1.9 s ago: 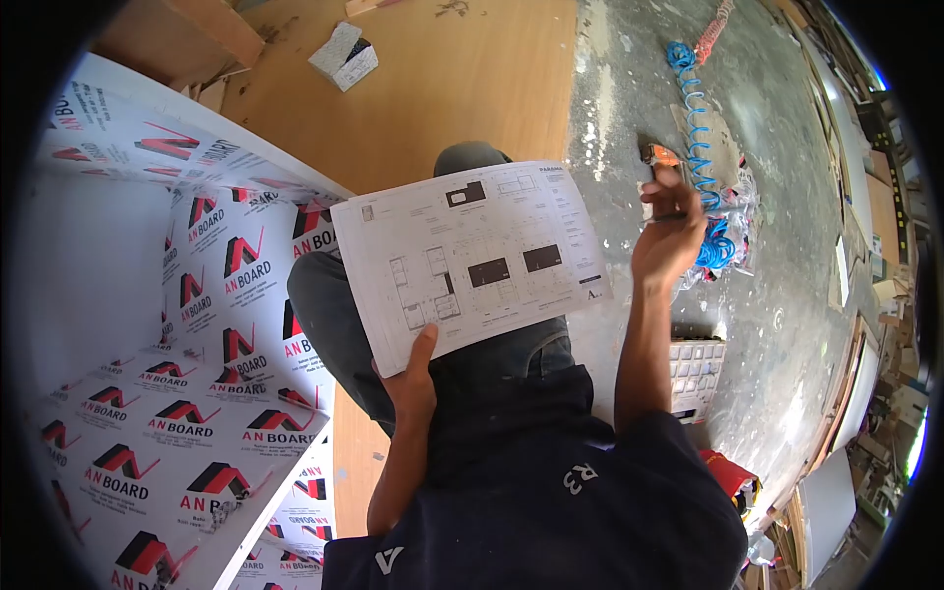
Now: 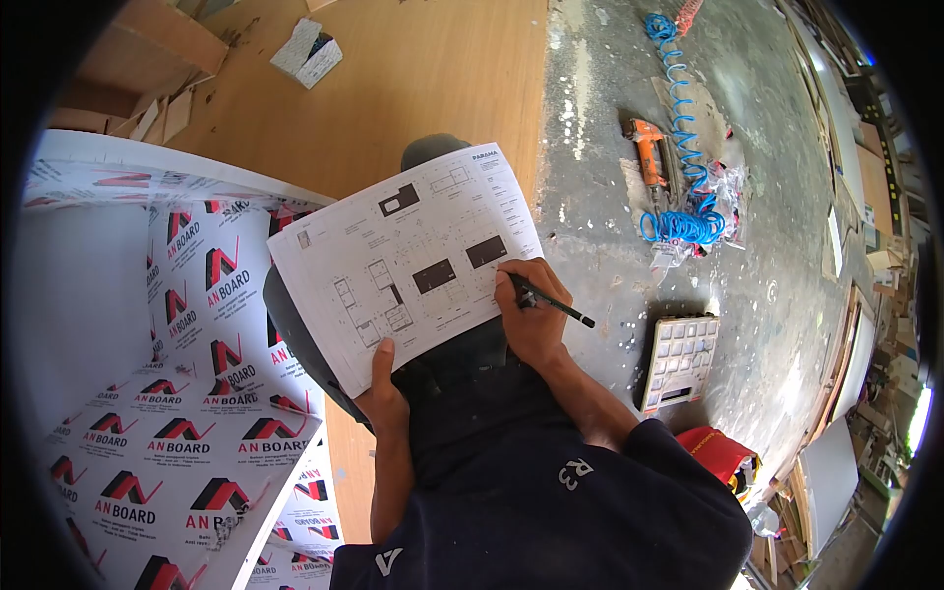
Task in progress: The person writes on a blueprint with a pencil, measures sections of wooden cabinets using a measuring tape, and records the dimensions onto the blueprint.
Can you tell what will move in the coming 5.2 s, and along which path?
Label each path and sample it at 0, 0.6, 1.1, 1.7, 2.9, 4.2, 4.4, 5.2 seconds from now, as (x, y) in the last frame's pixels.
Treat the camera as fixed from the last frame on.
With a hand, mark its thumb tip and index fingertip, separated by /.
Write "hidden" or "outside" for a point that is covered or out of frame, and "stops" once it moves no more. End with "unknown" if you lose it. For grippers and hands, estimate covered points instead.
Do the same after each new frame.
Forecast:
black pencil: (550, 299) (560, 299) (541, 298) (547, 295) (554, 291) (587, 294) (591, 279) (588, 287)
right hand: (502, 276)/(504, 269) (506, 274)/(511, 268) (496, 279)/(497, 272) (500, 275)/(502, 270) (503, 272)/(505, 268) (554, 257)/(544, 239) (575, 249)/(566, 229) (556, 253)/(543, 240)

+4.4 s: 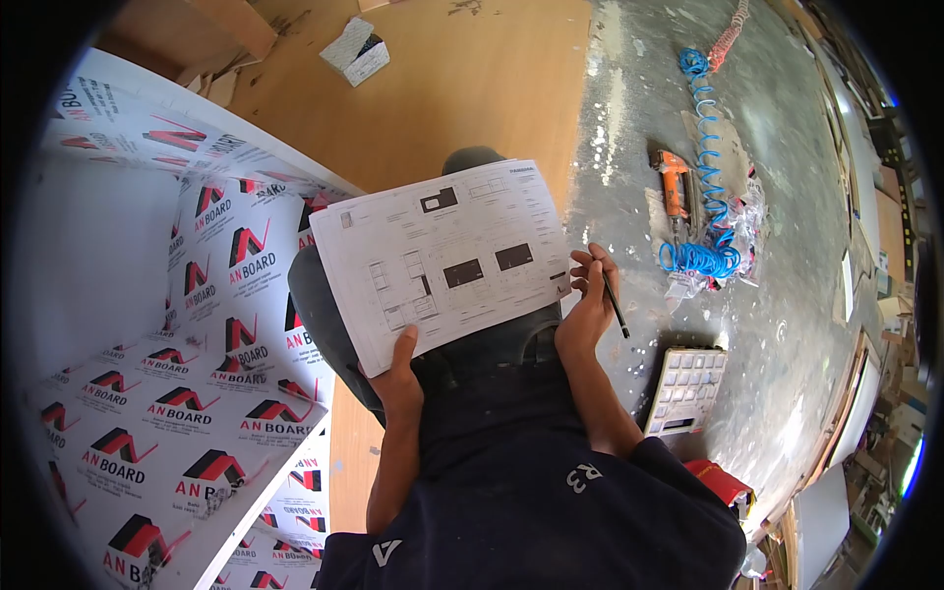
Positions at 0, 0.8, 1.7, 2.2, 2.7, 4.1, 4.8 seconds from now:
white blueprint sheets: (441, 260) (447, 260) (468, 281) (474, 314) outside hidden hidden
black pencil: (611, 295) (606, 303) (618, 314) (670, 296) hidden hidden hidden
left hand: (408, 330)/(391, 309) (412, 334)/(387, 310) (414, 341)/(392, 320) (412, 407)/(395, 370) unknown
right hand: (598, 264)/(591, 246) (580, 268)/(568, 255) (583, 277)/(574, 264) (608, 288)/(596, 275) unknown

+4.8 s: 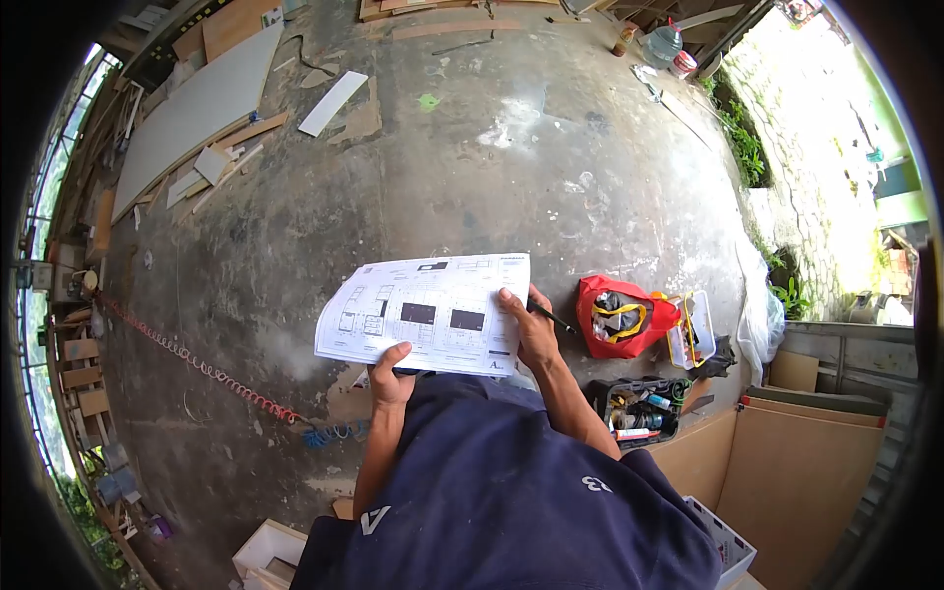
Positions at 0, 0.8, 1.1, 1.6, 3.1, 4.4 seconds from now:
white blueprint sheets: (428, 314) (426, 93) (408, 48) outside outside outside
black pencil: (549, 314) (515, 74) (490, 33) outside outside outside
left hand: (404, 343)/(399, 307) (424, 127)/(419, 113) (415, 75)/(411, 60) outside outside outside
right hand: (502, 292)/(498, 278) (476, 71)/(477, 79) (467, 31)/(471, 33) outside outside outside

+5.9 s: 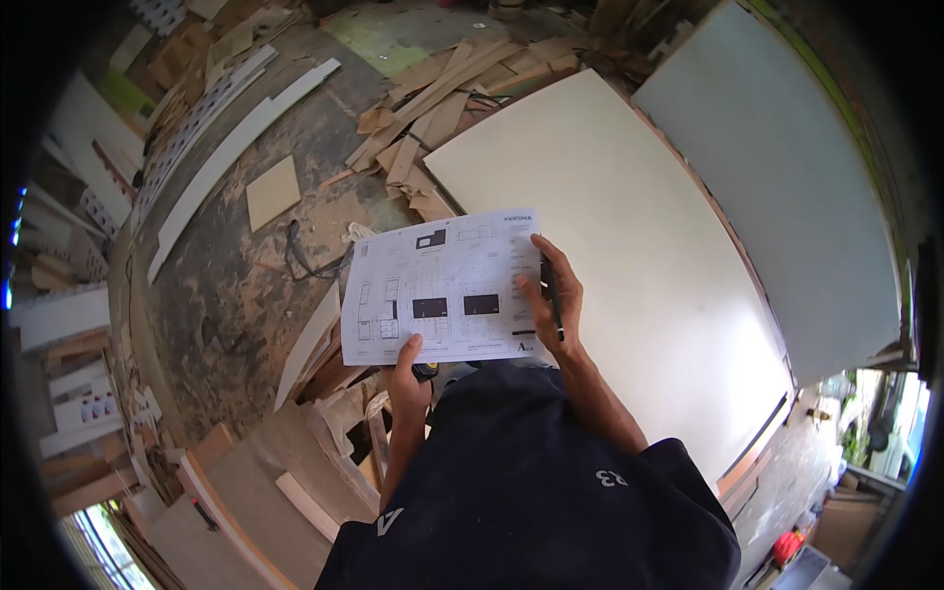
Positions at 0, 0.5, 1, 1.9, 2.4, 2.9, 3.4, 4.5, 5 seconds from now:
white blueprint sheets: (441, 289) (565, 372) (678, 520) outside outside outside outside outside outside
black pencil: hidden (610, 444) (651, 561) outside outside outside outside outside outside
black tape measure with yellow blade: (423, 372) (488, 403) (633, 490) (710, 589) outside outside outside outside outside
left hand: (419, 346)/(410, 324) (512, 380)/(515, 344) (656, 490)/(664, 472) outside/(712, 589) outside outside/(758, 586) outside outside outside

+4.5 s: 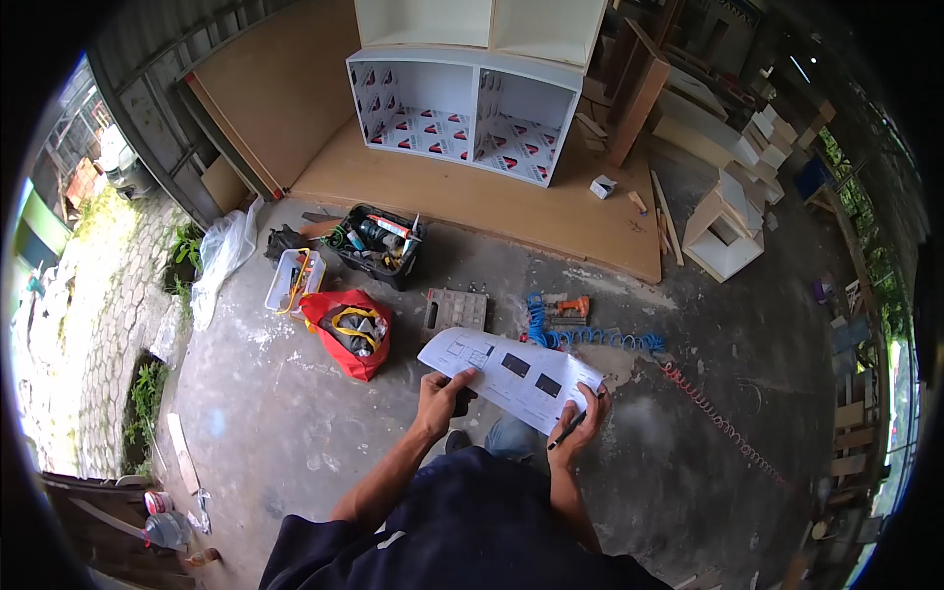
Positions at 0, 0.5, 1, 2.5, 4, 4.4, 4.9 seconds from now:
white blueprint sheets: (510, 376) (520, 188) (464, 112) (406, 45) (375, 50) stops
black pencil: (569, 428) (576, 200) (505, 106) (415, 48) (345, 57) hidden hidden
black tape measure with yellow blade: (462, 401) (492, 222) (446, 152) (386, 79) (343, 55) (346, 76) (347, 78)
left hand: (470, 369)/(474, 381) (490, 199)/(492, 205) (437, 137)/(440, 142) (383, 72)/(388, 77) (336, 142)/(340, 145) (362, 192)/(364, 193) (349, 154)/(352, 160)
right hand: (572, 404)/(583, 385) (571, 189)/(570, 175) (499, 99)/(493, 93) (409, 48)/(409, 48) (343, 53)/(346, 52) (345, 74)/(347, 74) (348, 75)/(350, 75)

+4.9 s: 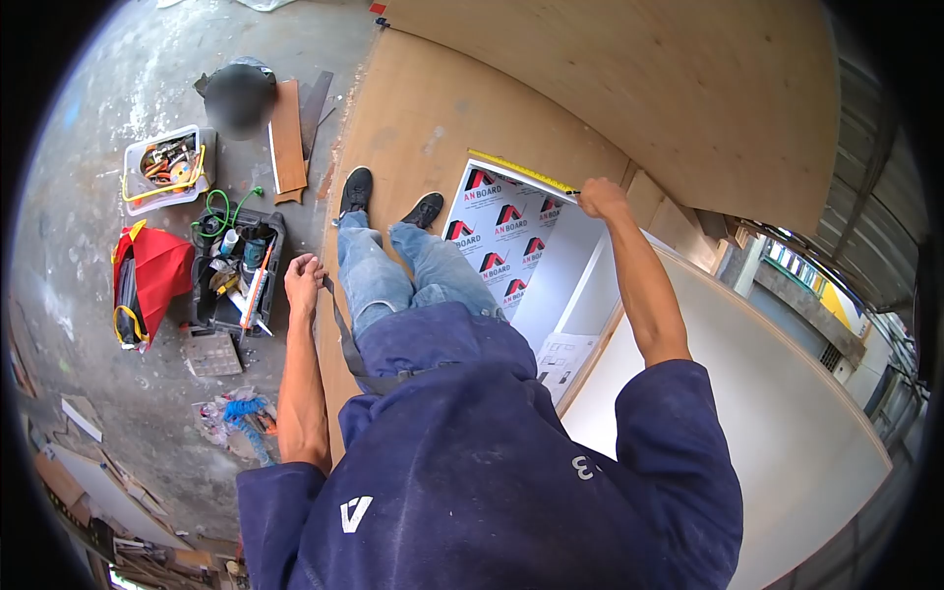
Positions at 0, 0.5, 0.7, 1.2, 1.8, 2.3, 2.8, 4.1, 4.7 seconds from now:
black tape measure with yellow blade: (581, 196) (578, 200) (580, 201) (579, 203) (585, 205) (648, 233) (648, 235) (648, 242) (649, 243)
left hand: (314, 258)/(312, 257) (289, 283)/(288, 282) (297, 281)/(295, 280) (298, 275)/(295, 273) (295, 276)/(293, 273) (308, 266)/(306, 264) stops
right hand: (585, 203)/(588, 200) (582, 205)/(585, 201) (583, 206)/(585, 203) (583, 209)/(584, 205) (584, 212)/(591, 209) (643, 238)/(654, 233) stops

